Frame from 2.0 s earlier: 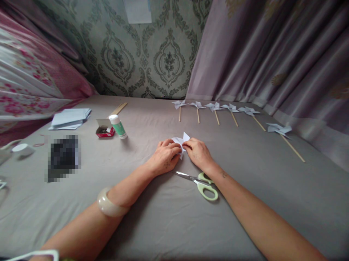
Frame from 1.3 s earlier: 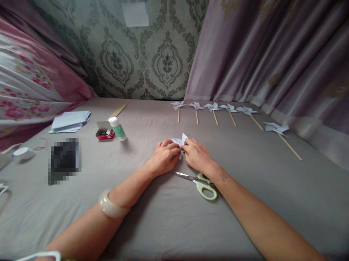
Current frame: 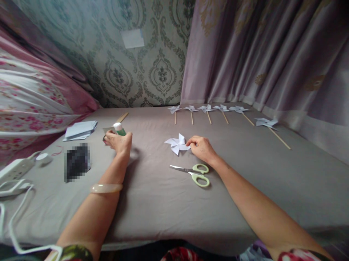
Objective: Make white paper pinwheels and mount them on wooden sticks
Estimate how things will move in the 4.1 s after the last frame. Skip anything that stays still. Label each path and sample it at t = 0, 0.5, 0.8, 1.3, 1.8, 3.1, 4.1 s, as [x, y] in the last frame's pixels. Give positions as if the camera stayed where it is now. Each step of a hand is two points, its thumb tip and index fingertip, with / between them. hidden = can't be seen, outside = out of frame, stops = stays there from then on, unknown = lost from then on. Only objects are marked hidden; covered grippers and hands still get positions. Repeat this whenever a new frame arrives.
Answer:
green and white glue stick: [121, 131] [137, 126] [172, 137] [189, 129] [184, 133] [176, 138] [179, 138]
left hand: [128, 134]/[114, 131] [147, 128]/[142, 131] [181, 142]/[178, 143] [176, 149]/[177, 147] [176, 152]/[177, 151] stops
right hand: [193, 144]/[186, 147] [189, 142]/[184, 141] [175, 149]/[177, 142] [192, 130]/[196, 129] [179, 130]/[181, 125] [171, 138]/[170, 132] [175, 138]/[174, 133]

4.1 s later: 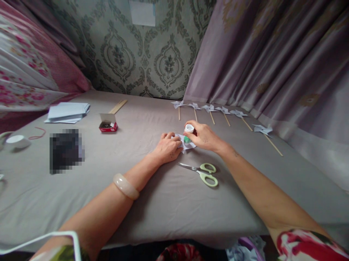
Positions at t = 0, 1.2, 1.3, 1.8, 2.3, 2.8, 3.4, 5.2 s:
white paper pinwheel without a stick: [185, 144] [185, 144] [185, 144] [185, 144] [185, 144] [187, 143] [192, 142] [192, 142]
green and white glue stick: [188, 135] [186, 133] [186, 133] [187, 136] [184, 138] [204, 124] [202, 131] [121, 118]
left hand: [182, 149]/[182, 147] [182, 149]/[182, 147] [182, 149]/[182, 147] [182, 149]/[182, 147] [182, 148]/[183, 145] [183, 148]/[182, 147] [196, 136]/[194, 132] [127, 120]/[120, 118]
right hand: [185, 134]/[184, 128] [183, 131]/[182, 126] [183, 132]/[182, 127] [184, 137]/[180, 131] [181, 141]/[176, 138] [207, 122]/[206, 118] [205, 137]/[201, 136] [198, 145]/[197, 145]

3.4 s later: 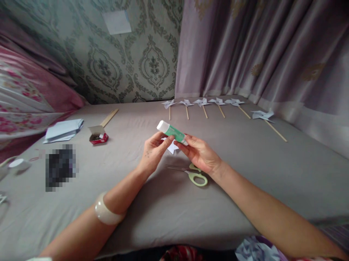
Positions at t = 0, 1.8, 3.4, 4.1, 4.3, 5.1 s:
green and white glue stick: [173, 133] [106, 129] stops
left hand: [174, 137]/[175, 133] [114, 131]/[108, 130] [128, 142]/[120, 148] [172, 154]/[174, 155] stops
right hand: [185, 137]/[183, 136] [186, 145]/[186, 145] [178, 151]/[178, 153] [179, 152]/[178, 154] [180, 150]/[178, 153] [181, 150]/[180, 152]

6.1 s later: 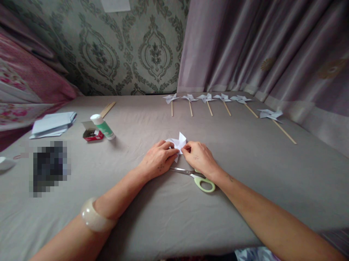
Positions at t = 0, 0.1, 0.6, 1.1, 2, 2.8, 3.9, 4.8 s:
left hand: [176, 156]/[180, 154] [176, 155]/[180, 154] [176, 156]/[180, 154] [176, 156]/[180, 154] [177, 155]/[179, 155] [176, 156]/[179, 155] [160, 137]/[162, 138] [161, 139]/[162, 140]
right hand: [184, 149]/[183, 151] [184, 149]/[183, 151] [184, 149]/[183, 151] [183, 150]/[182, 150] [185, 149]/[178, 151] [187, 150]/[179, 150] [189, 145]/[180, 144] [182, 149]/[179, 153]

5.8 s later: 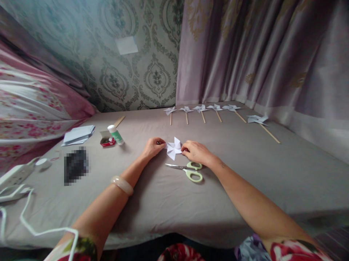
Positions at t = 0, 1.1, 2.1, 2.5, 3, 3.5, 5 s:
scissors with light green handles: [187, 170] [187, 171] [211, 157] stops
left hand: [166, 144]/[166, 144] [147, 143]/[147, 148] [165, 146]/[167, 145] [170, 149]/[172, 147] [172, 152]/[173, 150] stops
right hand: [183, 152]/[181, 153] [182, 168]/[182, 169] [187, 143]/[185, 144] [178, 142]/[176, 143] [176, 142]/[173, 143] [176, 143]/[174, 144] [175, 146]/[173, 150]

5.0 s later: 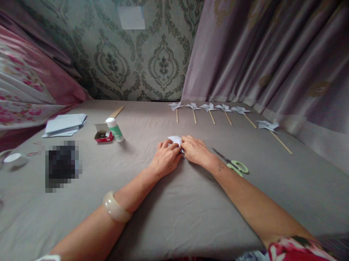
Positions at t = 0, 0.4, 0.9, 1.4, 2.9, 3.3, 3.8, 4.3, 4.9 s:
left hand: [182, 155]/[182, 154] [178, 147]/[177, 148] [172, 141]/[171, 144] [154, 133]/[156, 137] [103, 141]/[107, 138] [104, 142]/[105, 142] [102, 141]/[104, 137] [102, 142]/[103, 143] [104, 143]/[103, 144]
right hand: [184, 148]/[181, 152] [187, 147]/[181, 149] [192, 135]/[194, 139] [195, 151]/[203, 164] [187, 161]/[194, 171] stops

